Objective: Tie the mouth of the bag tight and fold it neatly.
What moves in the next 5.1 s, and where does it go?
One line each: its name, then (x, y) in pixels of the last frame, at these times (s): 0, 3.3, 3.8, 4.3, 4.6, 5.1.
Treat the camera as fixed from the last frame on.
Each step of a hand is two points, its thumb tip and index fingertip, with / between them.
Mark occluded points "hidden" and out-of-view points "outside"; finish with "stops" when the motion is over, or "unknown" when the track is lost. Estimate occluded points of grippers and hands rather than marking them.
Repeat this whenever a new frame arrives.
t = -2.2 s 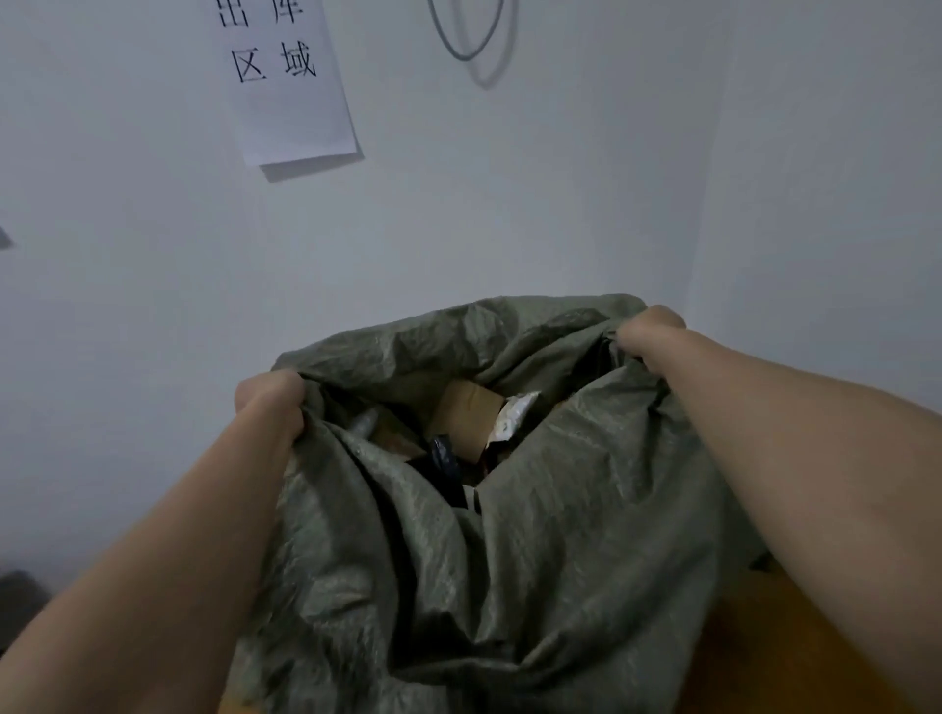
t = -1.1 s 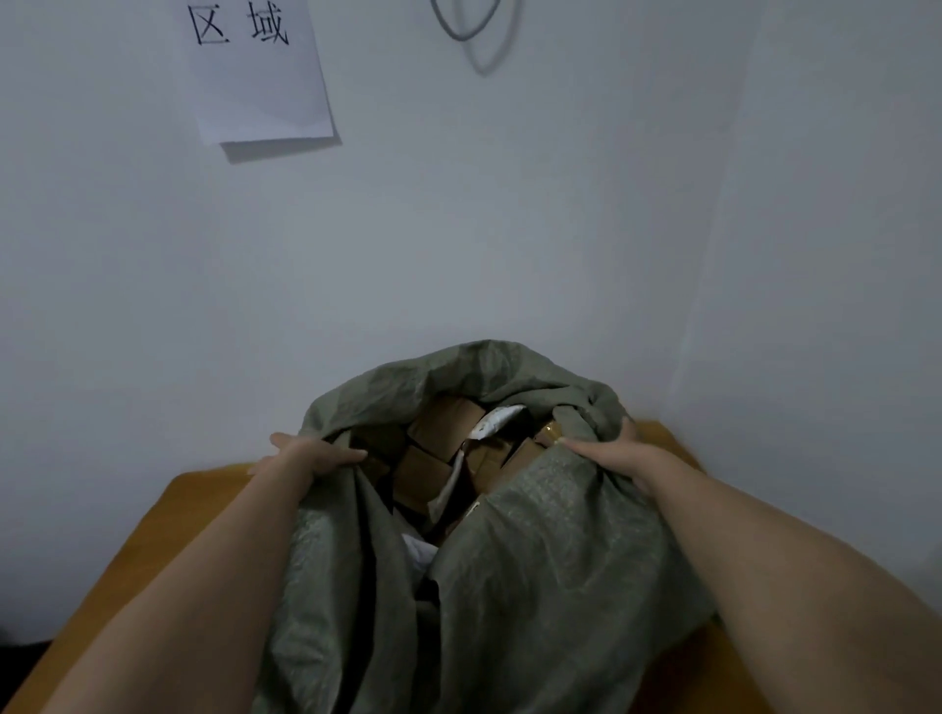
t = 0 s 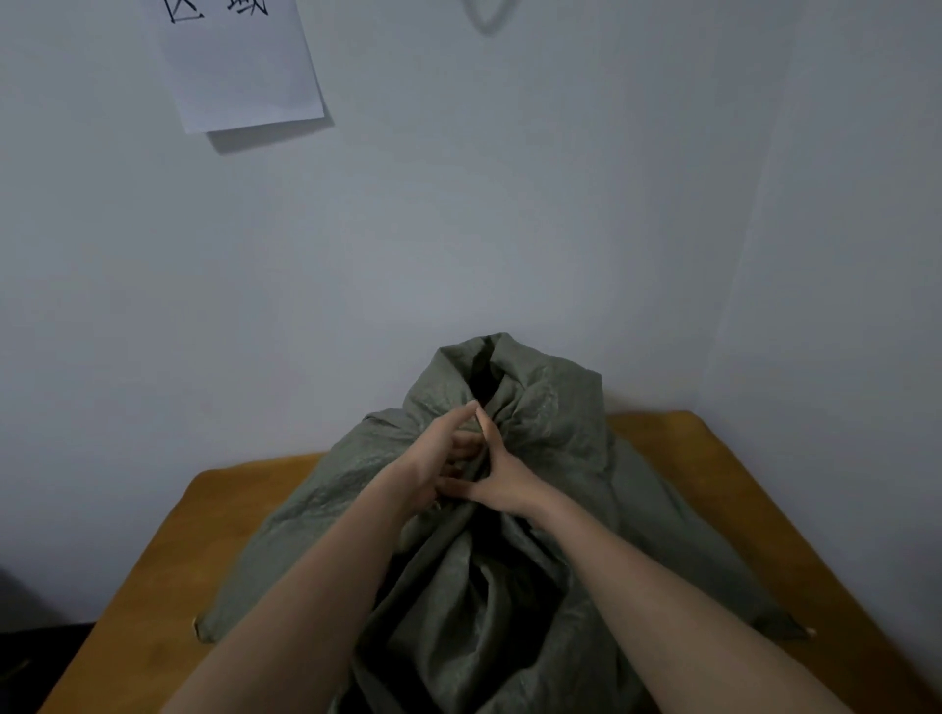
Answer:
gray-green woven sack of packages: (493, 545) hidden (448, 476) (493, 484) (503, 495) (541, 516)

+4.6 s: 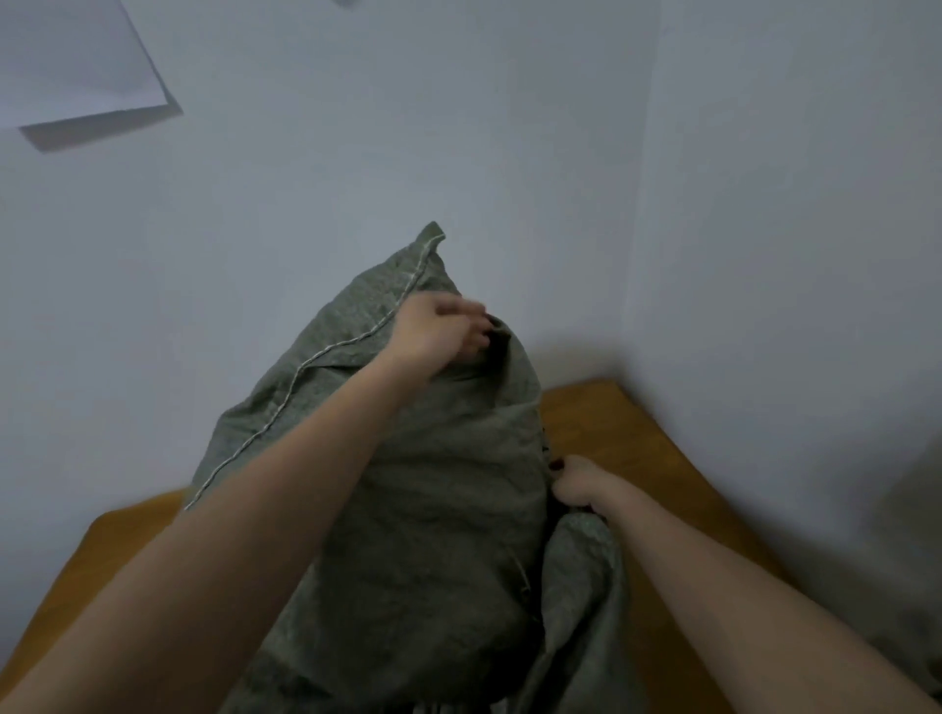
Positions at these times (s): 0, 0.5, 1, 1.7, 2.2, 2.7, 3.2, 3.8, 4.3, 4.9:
gray-green woven sack of packages: (409, 501) (443, 518) (494, 527) (532, 535) (551, 524) (535, 510) (545, 514) (552, 521) (548, 525) (545, 523)
left hand: (465, 322)/(477, 313) (417, 323)/(408, 351) (454, 388)/(418, 359) (508, 459)/(455, 394) (525, 443)/(496, 393) (531, 451)/(520, 404) (513, 508)/(499, 425) (497, 506)/(477, 442) (454, 506)/(453, 503) (384, 404)/(389, 393)
right hand: (542, 487)/(553, 482) (525, 335)/(555, 309) (578, 372)/(597, 364) (600, 428)/(638, 403) (615, 404)/(645, 386) (579, 463)/(621, 421) (589, 460)/(628, 430) (596, 481)/(623, 432) (617, 492)/(630, 470) (610, 350)/(615, 371)

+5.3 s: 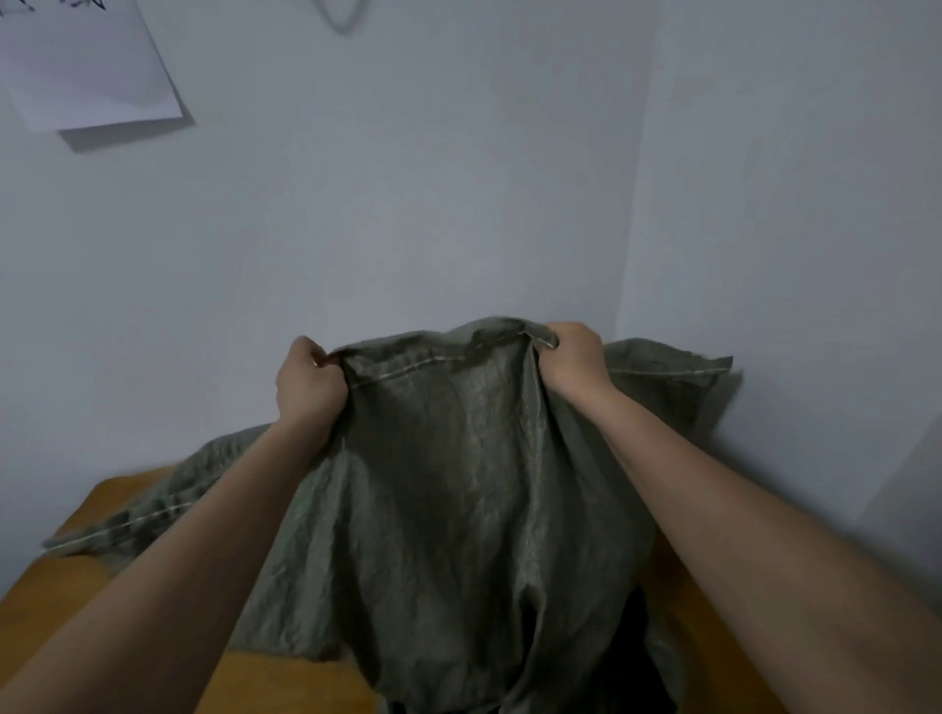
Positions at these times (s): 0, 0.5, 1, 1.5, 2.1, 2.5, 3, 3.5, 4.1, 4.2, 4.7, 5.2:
gray-green woven sack of packages: (456, 515) (451, 482) (464, 498) (483, 530) (489, 523) (488, 522) (486, 488) (484, 498) (495, 514) (497, 515) (491, 524) (487, 529)
left hand: (318, 365)/(325, 361) (304, 301)/(300, 305) (379, 322)/(384, 307) (504, 411)/(499, 385) (459, 394)/(458, 397) (458, 388)/(459, 390) (413, 313)/(424, 308) (455, 326)/(452, 314) (478, 372)/(481, 355) (474, 371)/(479, 355) (495, 375)/(469, 367) (420, 400)/(404, 417)
right hand: (543, 339)/(542, 363) (540, 273)/(551, 312) (516, 308)/(535, 340) (495, 385)/(474, 361) (586, 411)/(598, 330) (601, 389)/(594, 391) (583, 287)/(554, 280) (529, 308)/(519, 307) (505, 360)/(470, 333) (499, 355)/(500, 295) (501, 401)/(505, 393) (522, 418)/(520, 418)

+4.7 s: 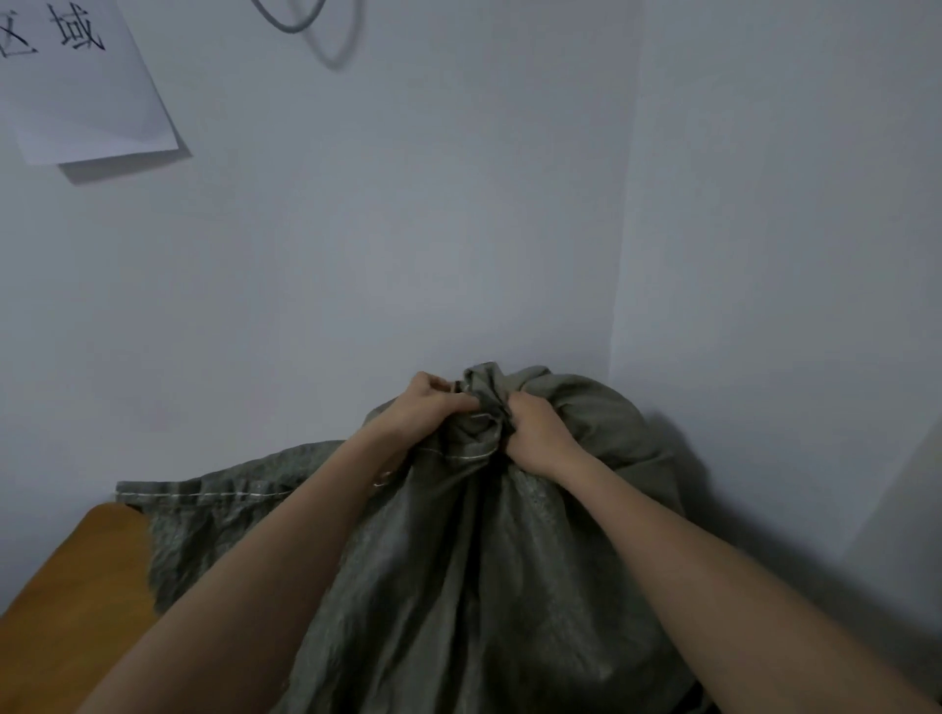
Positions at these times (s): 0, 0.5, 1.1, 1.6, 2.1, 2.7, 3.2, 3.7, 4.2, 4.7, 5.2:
gray-green woven sack of packages: (478, 552) (475, 557) (472, 540) (479, 552) (485, 556) (480, 539) (484, 523) (498, 545) (508, 548) (512, 553) (504, 539)
left hand: (481, 401)/(456, 392) (407, 426)/(391, 443) (411, 358)/(395, 388) (458, 405)/(445, 422) (355, 438)/(329, 420) (358, 336)/(367, 354) (328, 300)/(354, 296) (466, 399)/(437, 384) (484, 426)/(464, 404) (455, 426)/(453, 426) (439, 393)/(432, 390)
right hand: (488, 426)/(492, 417) (510, 442)/(508, 443) (492, 388)/(494, 385) (440, 420)/(452, 393) (494, 437)/(508, 430) (501, 369)/(501, 380) (510, 332)/(510, 349) (474, 378)/(495, 366) (469, 420)/(469, 400) (518, 489)/(560, 396) (537, 381)/(529, 378)

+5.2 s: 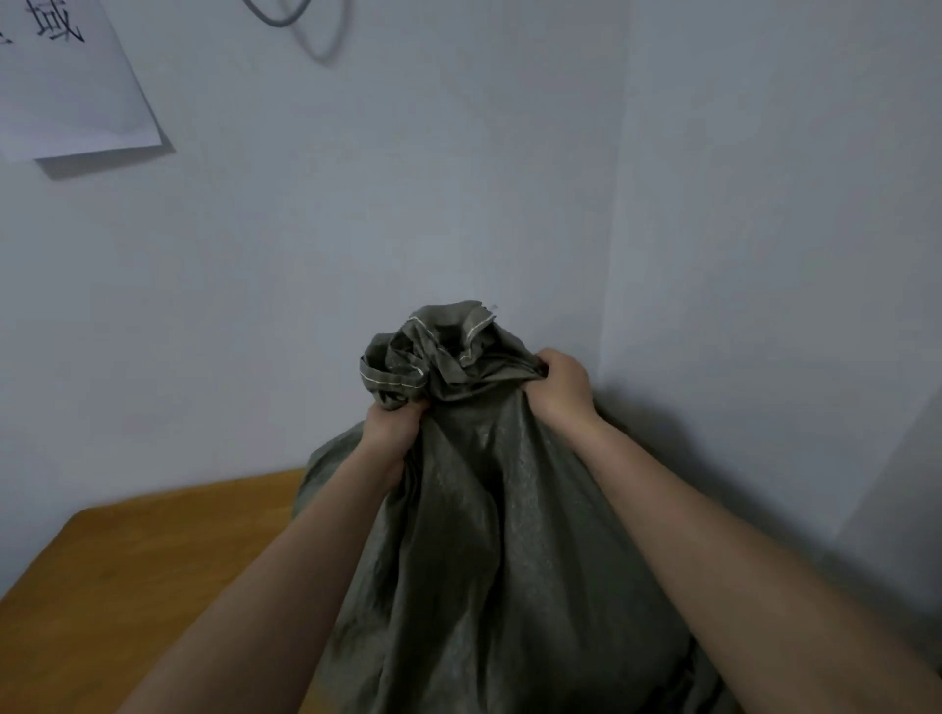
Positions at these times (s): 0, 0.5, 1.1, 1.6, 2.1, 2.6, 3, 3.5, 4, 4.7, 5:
gray-green woven sack of packages: (500, 537) (492, 514) (507, 539) (503, 540) (503, 547) (502, 545) (497, 528) (504, 526) (516, 523) (531, 534) (528, 534)
left hand: (433, 392)/(426, 389) (408, 350)/(401, 338) (512, 419)/(499, 391) (474, 415)/(461, 398) (470, 441)/(483, 417) (459, 439)/(446, 428) (411, 338)/(418, 358) (426, 348)/(444, 355) (504, 395)/(494, 361) (512, 423)/(495, 400) (504, 416)/(491, 415)
right hand: (532, 379)/(524, 376) (513, 345)/(518, 341) (498, 397)/(487, 391) (488, 424)/(530, 355) (472, 455)/(474, 421) (521, 419)/(515, 414) (504, 370)/(503, 370) (517, 363)/(511, 359) (525, 360)/(532, 366) (476, 367)/(468, 375) (496, 379)/(495, 402)

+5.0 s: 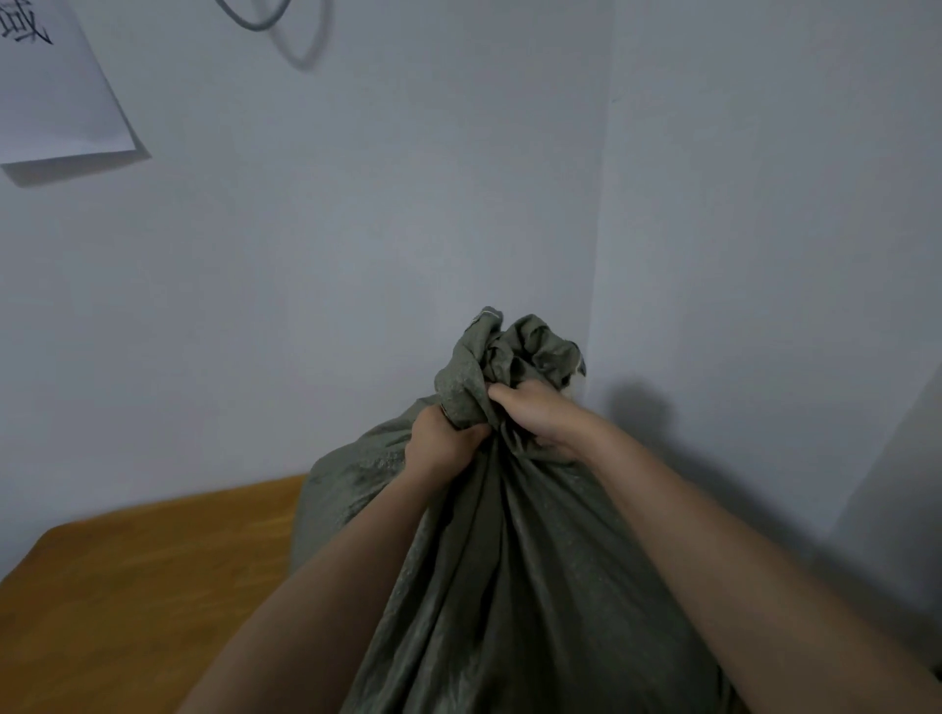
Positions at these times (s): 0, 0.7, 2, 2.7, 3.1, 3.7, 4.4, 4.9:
gray-green woven sack of packages: (515, 548) (497, 571) (495, 581) (493, 561) (495, 555) (504, 570) (498, 591) (499, 580)
left hand: (490, 427)/(477, 426) (494, 451)/(476, 428) (464, 470)/(453, 461) (448, 380)/(445, 376) (442, 365)/(437, 363) (435, 374)/(420, 382) (460, 396)/(445, 434) (398, 496)/(379, 455)
right hand: (482, 389)/(480, 413) (457, 474)/(463, 399) (517, 513)/(546, 428) (525, 385)/(524, 395) (518, 366)/(515, 379) (468, 412)/(503, 329) (461, 469)/(467, 412) (497, 438)/(520, 406)

